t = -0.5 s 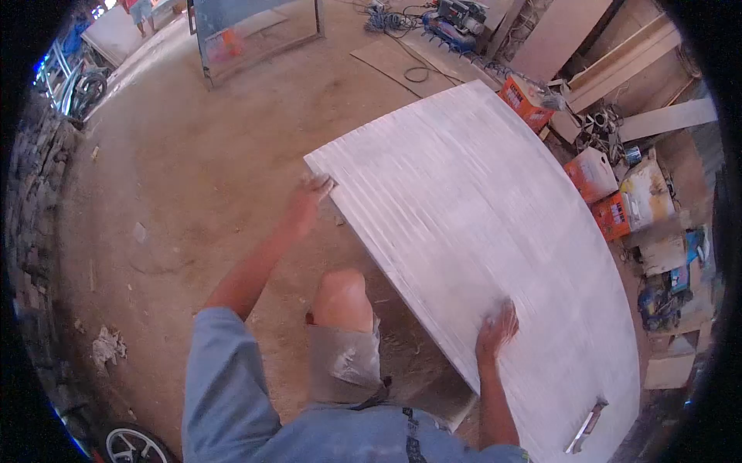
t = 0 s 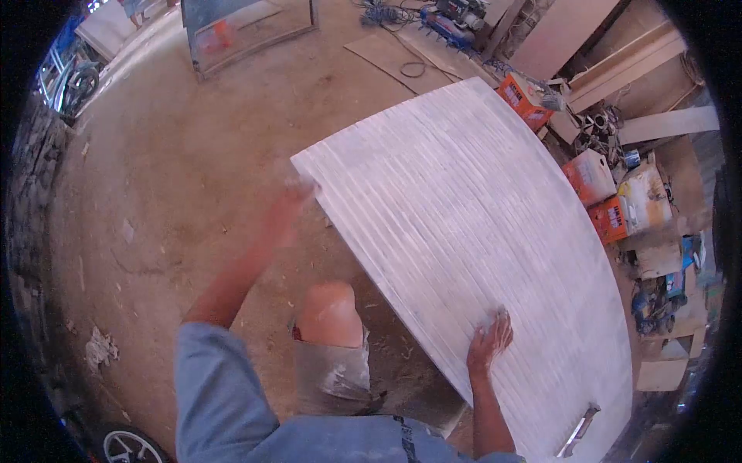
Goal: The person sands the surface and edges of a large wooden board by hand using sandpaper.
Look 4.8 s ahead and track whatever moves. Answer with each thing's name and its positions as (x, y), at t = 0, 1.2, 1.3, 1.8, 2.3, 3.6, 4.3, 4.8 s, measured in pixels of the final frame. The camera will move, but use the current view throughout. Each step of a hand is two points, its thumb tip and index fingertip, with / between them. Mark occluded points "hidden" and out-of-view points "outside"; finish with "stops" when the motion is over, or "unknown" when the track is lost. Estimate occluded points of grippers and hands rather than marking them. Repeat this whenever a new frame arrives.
folded piece of brown sandpaper: (311, 188) (290, 163) (302, 187) (333, 231) (333, 233) (376, 286) (410, 336) (439, 376)
left hand: (299, 208)/(314, 189) (300, 175)/(301, 177) (308, 191)/(306, 187) (329, 226)/(327, 215) (328, 227)/(327, 219) (377, 286)/(377, 273) (416, 335)/(417, 319) (437, 362)/(442, 358)
right hand: (481, 329)/(496, 312) (481, 328)/(494, 310) (482, 327)/(494, 309) (482, 327)/(495, 308) (483, 325)/(495, 308) (480, 329)/(495, 311) (540, 414)/(550, 409) (540, 413)/(553, 409)

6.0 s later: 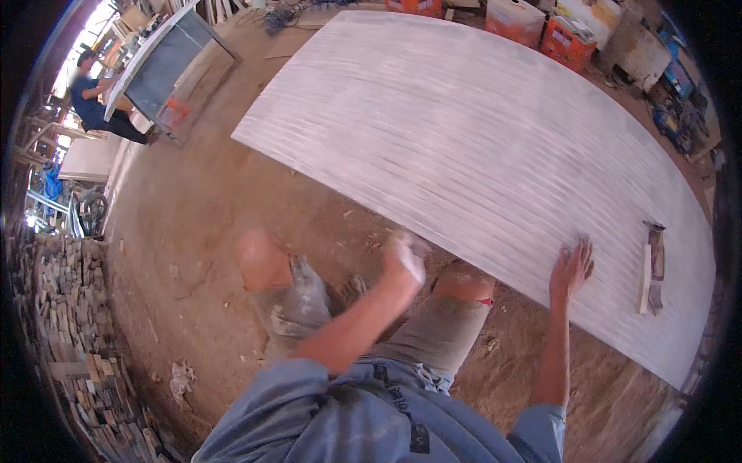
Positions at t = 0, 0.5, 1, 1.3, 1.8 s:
folded piece of brown sandpaper: (417, 245) (371, 221) (549, 224) (544, 226) (546, 229)
pale wooden sanding block: (645, 278) (645, 278) (645, 278) (645, 279) (621, 254)
left hand: (400, 229)/(403, 222) (369, 210)/(377, 201) (541, 224)/(539, 221) (541, 219)/(540, 210) (544, 222)/(544, 214)
right hand: (566, 249)/(581, 236) (568, 248)/(583, 237) (575, 253)/(591, 243) (637, 274)/(652, 269) (626, 269)/(636, 265)

